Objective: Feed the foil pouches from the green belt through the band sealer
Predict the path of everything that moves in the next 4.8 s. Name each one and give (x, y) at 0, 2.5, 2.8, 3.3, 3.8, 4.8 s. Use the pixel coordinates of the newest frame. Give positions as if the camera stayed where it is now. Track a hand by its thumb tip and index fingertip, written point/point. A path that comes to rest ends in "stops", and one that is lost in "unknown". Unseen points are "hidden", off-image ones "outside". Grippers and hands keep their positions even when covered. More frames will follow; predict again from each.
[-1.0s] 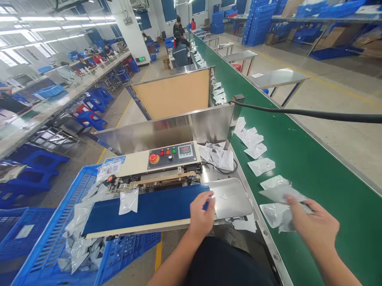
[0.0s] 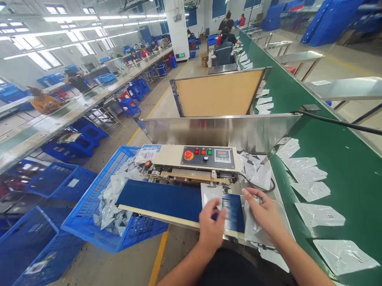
white foil pouch: (255, 226) (145, 185) hidden hidden hidden hidden
bunch of white foil pouches: hidden hidden (276, 242) (252, 212) (262, 227) hidden
white foil pouch: hidden hidden (252, 213) (229, 196) (197, 194) (197, 194)
white foil pouch: hidden hidden hidden hidden (239, 204) (204, 195)
left hand: (226, 208)/(221, 200) (247, 210)/(246, 204) (245, 197)/(248, 209) (222, 185)/(223, 195) (240, 201)/(243, 204) (227, 206)/(223, 199)

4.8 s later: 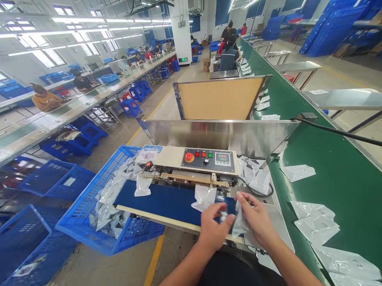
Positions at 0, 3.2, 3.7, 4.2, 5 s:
bunch of white foil pouches: hidden (292, 250) (265, 234) (245, 222) (275, 242)
white foil pouch: hidden (271, 222) (241, 201) (210, 199) (210, 199)
left hand: (227, 209)/(222, 202) (266, 227)/(266, 217) (234, 193)/(233, 202) (223, 206)/(218, 198) (234, 201)/(232, 214)

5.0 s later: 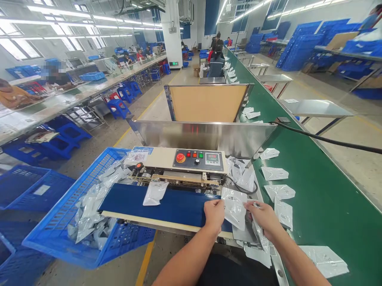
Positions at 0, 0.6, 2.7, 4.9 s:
bunch of white foil pouches: (259, 232) (229, 207) (166, 194) hidden
white foil pouch: (234, 207) (193, 199) hidden hidden
left hand: (224, 199)/(222, 212) (231, 213)/(229, 206) (222, 198)/(220, 198) (222, 192)/(222, 202)
right hand: (242, 203)/(245, 207) (235, 188)/(228, 190) outside unknown

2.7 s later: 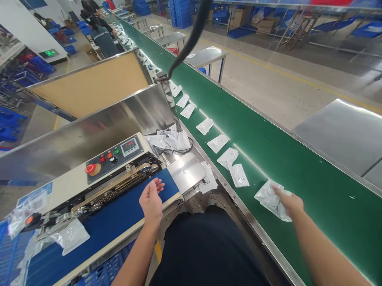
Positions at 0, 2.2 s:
left hand: (152, 181)/(158, 181) (159, 174)/(165, 180)

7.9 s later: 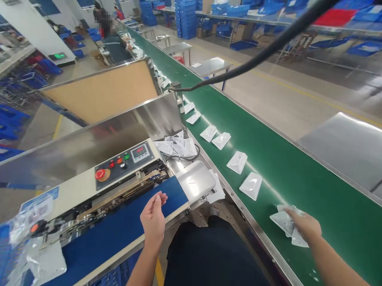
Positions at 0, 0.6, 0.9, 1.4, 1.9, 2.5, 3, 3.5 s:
bunch of white foil pouches: (290, 223) (248, 192) (183, 207) (170, 194) (145, 209) (132, 229) (167, 207) (132, 224)
white foil pouch: hidden hidden (191, 180) (179, 184) (149, 202) stops
white foil pouch: hidden hidden hidden hidden hidden (171, 194) (175, 185) (145, 205)
left hand: (159, 195)/(161, 193) (179, 197)/(182, 195) (188, 179)/(194, 180) (172, 179)/(178, 190) (150, 206)/(149, 199) (167, 188)/(178, 183) (166, 180)/(170, 195) (167, 203)/(169, 197)
right hand: (282, 204)/(290, 210) (246, 180)/(252, 184) (198, 180)/(200, 179) (183, 177)/(188, 178) (170, 181)/(176, 181) (174, 190)/(185, 192) (183, 181)/(189, 182) (165, 187)/(172, 184)

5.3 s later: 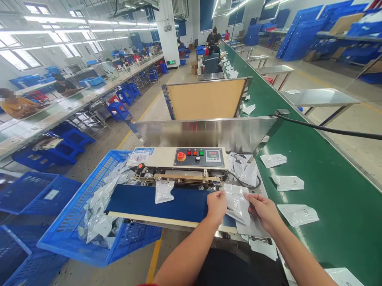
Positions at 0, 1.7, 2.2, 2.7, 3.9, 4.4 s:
bunch of white foil pouches: (236, 203) (177, 200) (177, 200) hidden hidden hidden
bunch of white foil pouches: hidden outside outside (311, 240) (245, 219) (237, 205)
left hand: (228, 188)/(226, 200) (241, 197)/(235, 195) (203, 202)/(200, 200) (242, 218)/(239, 210) (235, 210)/(227, 196) (227, 193)/(223, 209)
right hand: (241, 192)/(248, 198) outside unknown

